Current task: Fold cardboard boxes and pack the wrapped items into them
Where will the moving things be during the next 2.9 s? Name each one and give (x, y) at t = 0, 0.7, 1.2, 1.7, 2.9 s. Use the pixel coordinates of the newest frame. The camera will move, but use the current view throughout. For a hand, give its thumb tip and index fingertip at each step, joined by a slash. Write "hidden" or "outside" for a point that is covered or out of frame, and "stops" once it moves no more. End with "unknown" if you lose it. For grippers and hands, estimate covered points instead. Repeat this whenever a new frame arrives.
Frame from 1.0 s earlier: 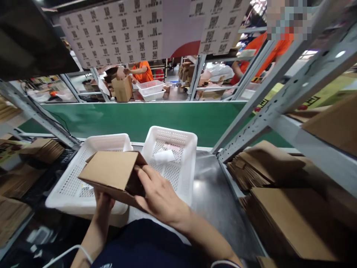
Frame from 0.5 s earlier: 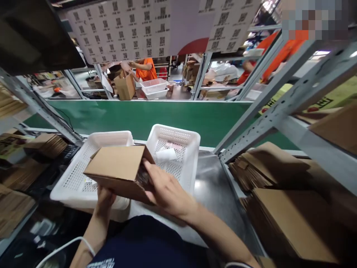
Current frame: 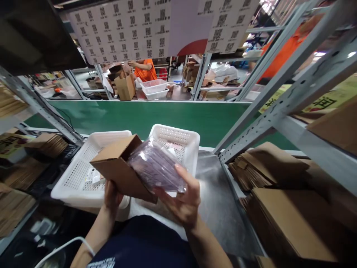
plastic-wrapped purple item: (157, 167) (140, 169) (135, 172) (134, 165) hidden
left hand: (114, 181)/(116, 169) (106, 176)/(117, 169) (103, 179)/(108, 171) (102, 174)/(107, 165) (170, 214)/(167, 178)
right hand: (155, 186)/(172, 164) (155, 196)/(151, 174) (157, 201)/(145, 178) (144, 213)/(141, 184) unknown

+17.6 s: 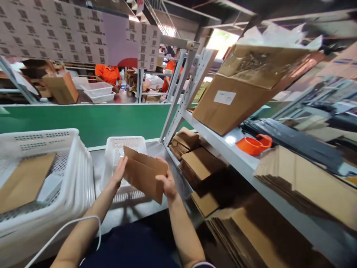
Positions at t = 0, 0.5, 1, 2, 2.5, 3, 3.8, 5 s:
small brown cardboard box: (144, 174) (141, 172) (141, 169) (104, 156) (105, 165) (104, 168) (103, 172) hidden
plastic-wrapped purple item: (120, 154) (120, 154) (120, 154) (127, 155) (121, 168) (124, 162) (116, 165) (115, 167)
left hand: (125, 156)/(128, 157) (118, 160)/(131, 153) (129, 157)/(129, 152) (95, 160)/(100, 158) (91, 171)/(98, 167) (91, 176)/(95, 172) (93, 175)/(95, 174) unknown
right hand: (152, 180)/(149, 163) (147, 171)/(157, 152) (153, 154)/(148, 152) (130, 141)/(133, 143) (122, 165)/(126, 160) (126, 156)/(130, 157) (126, 166)/(124, 152) (128, 170)/(121, 161)

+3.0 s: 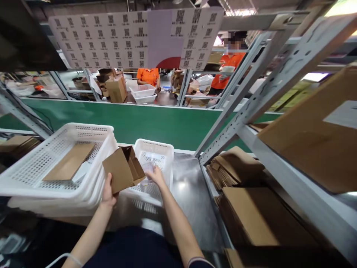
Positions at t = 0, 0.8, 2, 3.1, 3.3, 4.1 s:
small brown cardboard box: (123, 169) (120, 174) hidden (115, 168) hidden hidden
plastic-wrapped purple item: (147, 167) (137, 169) (135, 171) (122, 167) (126, 161) hidden
right hand: (148, 164)/(152, 165) (139, 178)/(143, 161) (138, 186)/(134, 173) (136, 177)/(132, 167) (141, 180)/(131, 165) (176, 195)/(180, 184)

